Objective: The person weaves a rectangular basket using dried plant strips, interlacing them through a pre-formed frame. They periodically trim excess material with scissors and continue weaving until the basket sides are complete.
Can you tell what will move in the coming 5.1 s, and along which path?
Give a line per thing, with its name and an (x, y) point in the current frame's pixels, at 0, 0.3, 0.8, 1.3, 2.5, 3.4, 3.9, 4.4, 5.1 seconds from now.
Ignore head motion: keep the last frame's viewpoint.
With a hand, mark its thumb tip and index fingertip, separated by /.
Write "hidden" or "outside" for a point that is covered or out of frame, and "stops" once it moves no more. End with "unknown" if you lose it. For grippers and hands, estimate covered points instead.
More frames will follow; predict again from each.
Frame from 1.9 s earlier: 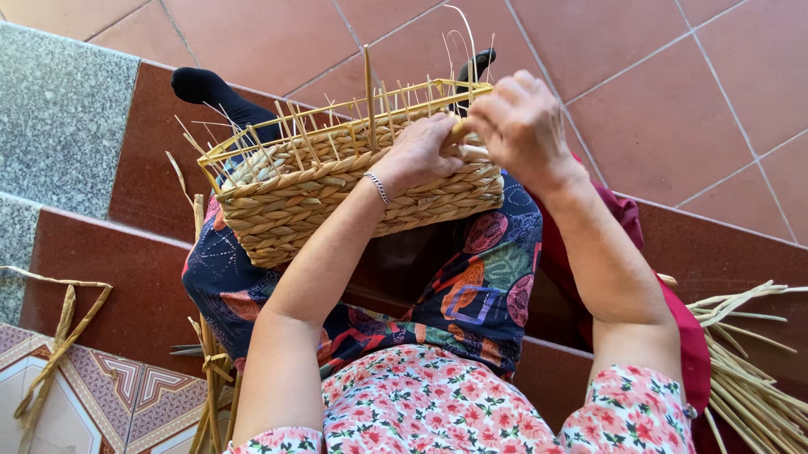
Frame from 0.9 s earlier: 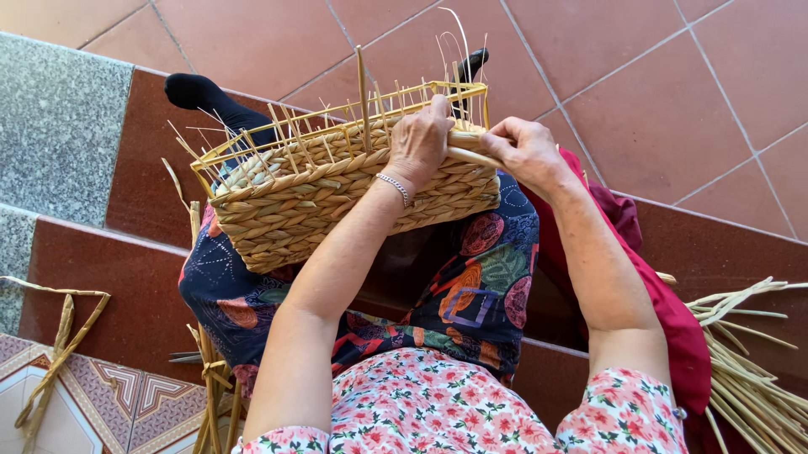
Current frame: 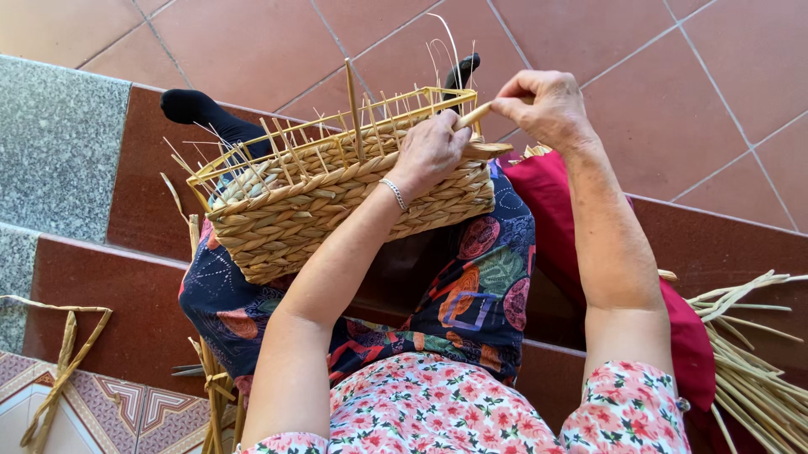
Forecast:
woven rectangular basket: (343, 189) (344, 190) (343, 184) (342, 187) (351, 179) (349, 163) (322, 195) (355, 165) (357, 163)
black-handled scissors: (191, 371) (191, 371) (191, 371) (191, 371) (191, 371) (191, 371) (191, 371) (191, 371) (193, 400)
tied bundle of dried strips: (216, 381) (216, 381) (216, 381) (216, 381) (216, 381) (216, 381) (216, 381) (229, 412) (200, 421)
thick dried weaving strip: (477, 115) (481, 115) (483, 146) (479, 127) (484, 151) (445, 131) stops
left hand: (472, 136)/(456, 130) (458, 147)/(459, 139) (450, 113)/(443, 116) (447, 121)/(436, 106) (472, 137)/(472, 116) (238, 183)/(230, 186) (228, 249)/(206, 243) (262, 362)/(227, 363) (253, 350)/(255, 374)
right hand: (495, 104)/(502, 101) (470, 129)/(491, 112) (485, 152)/(491, 137) (483, 125)/(483, 125) (502, 105)/(503, 108) (445, 119)/(443, 99) (450, 171)/(454, 137) (457, 153)/(458, 127) (455, 153)/(451, 122)

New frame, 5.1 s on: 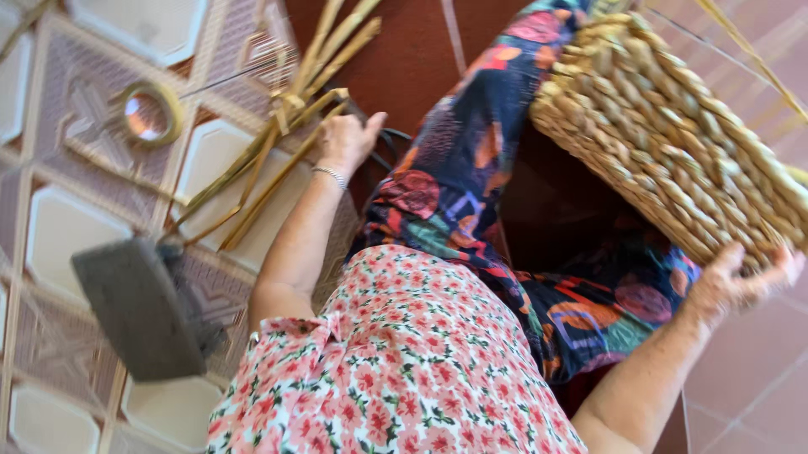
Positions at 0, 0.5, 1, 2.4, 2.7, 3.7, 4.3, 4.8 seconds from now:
woven rectangular basket: (675, 139) (722, 168) (793, 206) (755, 190) (747, 188) (755, 191) (753, 180) (754, 179)
black-handled scissors: (369, 131) (369, 122) (708, 260) (746, 282) (734, 280) (772, 295) (792, 272) (806, 298)
tied bundle of dried strips: (288, 111) (299, 110) (352, 139) stops
left hand: (378, 116)/(352, 131) (345, 110)/(351, 118) (533, 175)/(548, 179) (660, 203)/(666, 199) (655, 199)/(661, 195) (659, 183)/(679, 169) (704, 176)/(705, 169) (686, 153)/(688, 154)
right hand: (737, 252)/(791, 241) (745, 269)/outside (593, 280)/(620, 270) (643, 277)/(695, 250) (643, 279)/(692, 250) (677, 292)/(744, 281) (696, 277)/(758, 249) (708, 294)/(770, 276)

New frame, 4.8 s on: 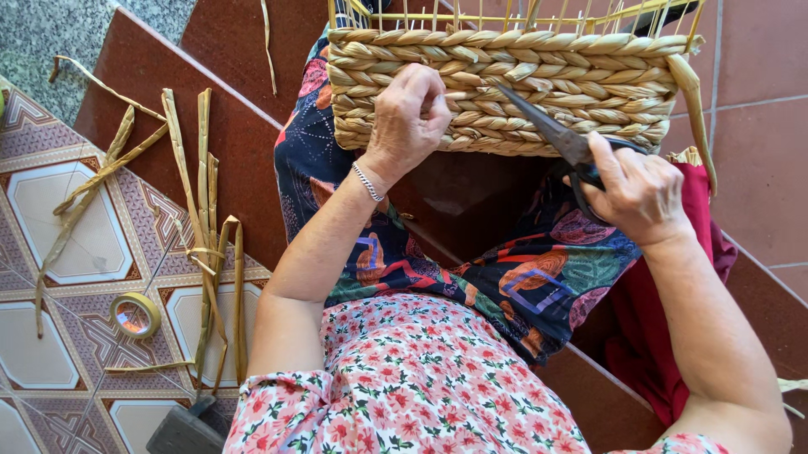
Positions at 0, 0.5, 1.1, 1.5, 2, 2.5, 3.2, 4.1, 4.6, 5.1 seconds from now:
woven rectangular basket: (505, 78) (505, 78) (505, 81) (514, 79) (514, 79) (516, 85) (522, 81) (515, 83) (519, 86) (512, 86)
black-handled scissors: (574, 149) (560, 141) (517, 128) (576, 134) (547, 136) (545, 148) (550, 150) (521, 158) (506, 146) (504, 158)
left hand: (437, 97)/(435, 98) (467, 71)/(465, 78) (460, 63)/(458, 65) (457, 47)/(463, 44) outside/(393, 6) (468, 55)/outside (481, 65)/(495, 21) (430, 52)/(430, 48) (442, 77)/(435, 79) (421, 48)/(421, 55)
right hand: (572, 178)/(591, 134) (561, 176)/(582, 129) (530, 160)/(534, 111) (573, 168)/(599, 124) (547, 180)/(562, 130) (552, 192)/(561, 139) (548, 194)/(564, 143) (519, 208)/(544, 151) (502, 189)/(523, 134) (512, 191)/(519, 144)

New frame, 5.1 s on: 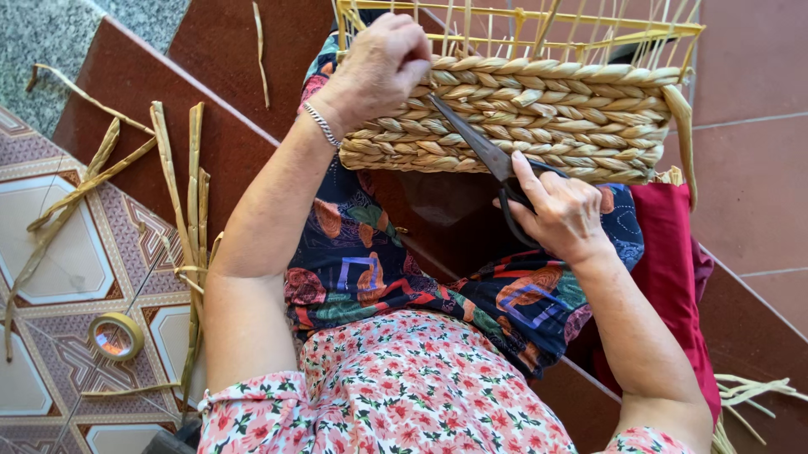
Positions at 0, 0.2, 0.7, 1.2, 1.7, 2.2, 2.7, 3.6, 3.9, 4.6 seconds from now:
black-handled scissors: (501, 166) (559, 183) (577, 174) (562, 159) (582, 187) (599, 194) (567, 170) (624, 226) (603, 212) (662, 240)
left hand: (419, 59)/(420, 65) (389, 23)/(404, 8) (507, 56)/(504, 32) (503, 81)/(496, 50) (505, 78)/(500, 53) (535, 92)/(538, 92) (545, 90)/(544, 89) (559, 137)/(558, 127) (565, 137)/(563, 136) (519, 211)/(519, 207)
right hand: (509, 199)/(516, 154) (551, 223)/(576, 176) (581, 217)/(593, 170) (563, 205)/(580, 158) (571, 229)/(604, 185) (579, 232)/(624, 191) (545, 206)/(586, 163) (597, 258)/(643, 230) (590, 250)/(626, 210) (627, 259)/(666, 240)

